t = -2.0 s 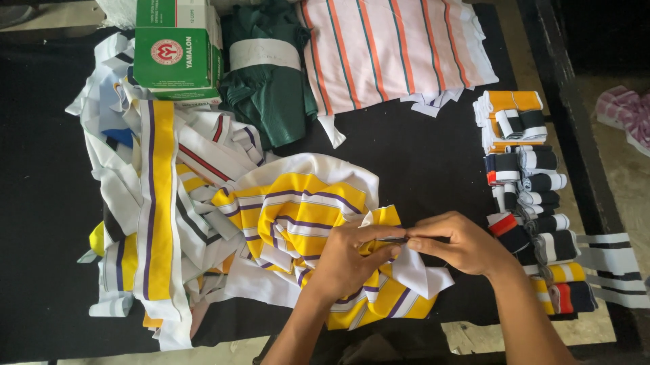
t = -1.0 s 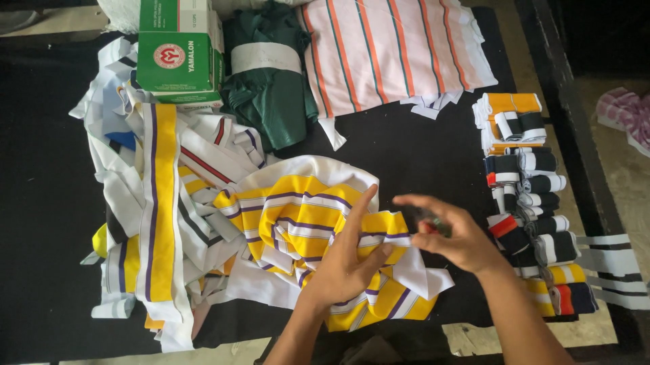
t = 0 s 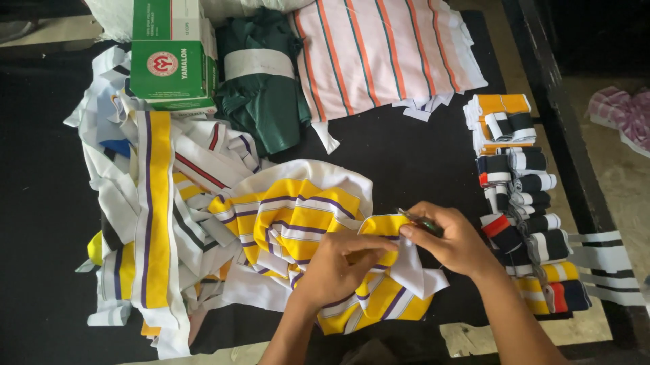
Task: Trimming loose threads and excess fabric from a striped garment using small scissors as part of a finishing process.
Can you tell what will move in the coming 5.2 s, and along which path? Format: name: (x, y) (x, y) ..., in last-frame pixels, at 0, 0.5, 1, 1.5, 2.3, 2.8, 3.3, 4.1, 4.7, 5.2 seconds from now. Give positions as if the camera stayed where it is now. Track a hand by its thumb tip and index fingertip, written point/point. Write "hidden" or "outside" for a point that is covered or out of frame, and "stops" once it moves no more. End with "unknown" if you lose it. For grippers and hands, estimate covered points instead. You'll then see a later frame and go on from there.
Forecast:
small dark thread scissors: (420, 221) (415, 222) (411, 235) (416, 239) (409, 236) (410, 235) (406, 235) stops
left hand: (386, 250)/(400, 243) (387, 245)/(392, 232) (380, 237)/(383, 225) (382, 240)/(382, 217) (386, 241)/(386, 219) stops
right hand: (405, 232)/(402, 233) (413, 231)/(394, 206) (414, 242)/(404, 249) (420, 244)/(406, 249) (413, 243)/(400, 244) (416, 241)/(401, 238) (410, 241)/(394, 235) (415, 242)/(400, 239) (415, 243)/(400, 237) (409, 244)/(394, 237)

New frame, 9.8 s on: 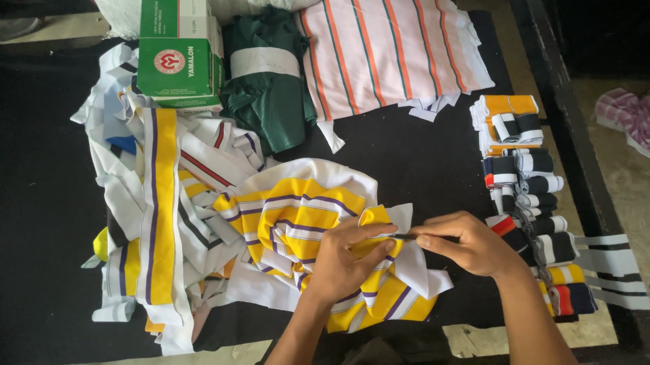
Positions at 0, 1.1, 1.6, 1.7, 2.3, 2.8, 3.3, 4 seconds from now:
right hand: (421, 244)/(405, 237) (414, 244)/(395, 238) (418, 244)/(400, 237) (418, 244)/(400, 238) (415, 246)/(399, 237) (414, 239)/(392, 240) stops

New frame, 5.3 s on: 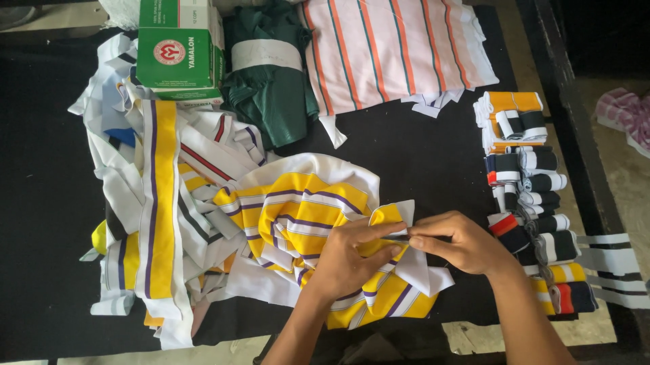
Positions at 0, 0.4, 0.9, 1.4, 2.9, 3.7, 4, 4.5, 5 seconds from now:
small dark thread scissors: (407, 237) (409, 237) (405, 238) (405, 237) (422, 238) (422, 239) (418, 240) (419, 240) (414, 242)
left hand: (400, 245)/(407, 219) (400, 246)/(407, 219) (400, 247)/(408, 221) (400, 246)/(406, 219) (386, 243)/(394, 225) (392, 248)/(397, 228) (396, 250)/(400, 230) stops
right hand: (414, 241)/(396, 242) (415, 241)/(397, 239) (416, 242)/(397, 238) (416, 241)/(398, 244) (427, 241)/(407, 247) (428, 243)/(410, 242) (425, 244)/(405, 239) (426, 246)/(409, 238) (420, 247)/(402, 241)

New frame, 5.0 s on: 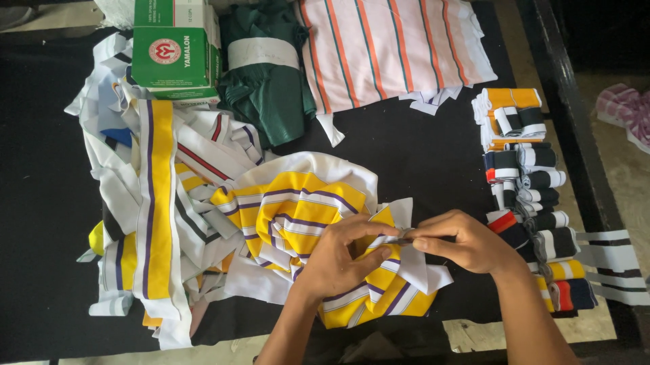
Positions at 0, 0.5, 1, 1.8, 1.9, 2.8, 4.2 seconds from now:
small dark thread scissors: (411, 240) (411, 241) (412, 240) (409, 242) (408, 241) (405, 242) (434, 221)
left hand: (394, 250)/(400, 229) (395, 251)/(402, 230) (394, 250)/(400, 229) (394, 251)/(402, 227) (396, 250)/(401, 226) (397, 250)/(401, 224) (381, 238)/(389, 210)
right hand: (417, 245)/(399, 239) (416, 245)/(400, 238) (417, 245)/(400, 237) (414, 247)/(396, 242) (413, 246)/(396, 241) (407, 246)/(396, 256) (443, 223)/(413, 223)

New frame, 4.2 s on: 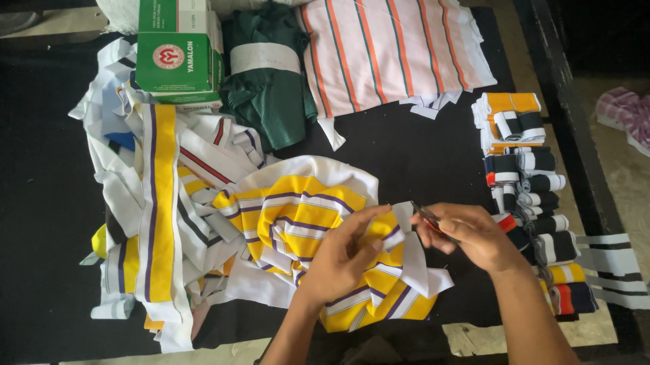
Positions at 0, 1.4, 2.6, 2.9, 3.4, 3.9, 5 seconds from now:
small dark thread scissors: (435, 224) (428, 219) (428, 222) (413, 236) (410, 236) (401, 239) (403, 239)
left hand: (382, 241)/(389, 214) (351, 236)/(371, 221) (380, 244)/(383, 229) (378, 241)/(379, 222) (380, 241)/(381, 220) (382, 242)/(385, 223) (383, 244)/(387, 223)
right hand: (443, 226)/(414, 226) (412, 230)/(424, 232) (427, 221)/(404, 227) (414, 243)/(398, 248) (412, 242)/(405, 253) (404, 247)/(387, 238) (409, 247)/(394, 234)

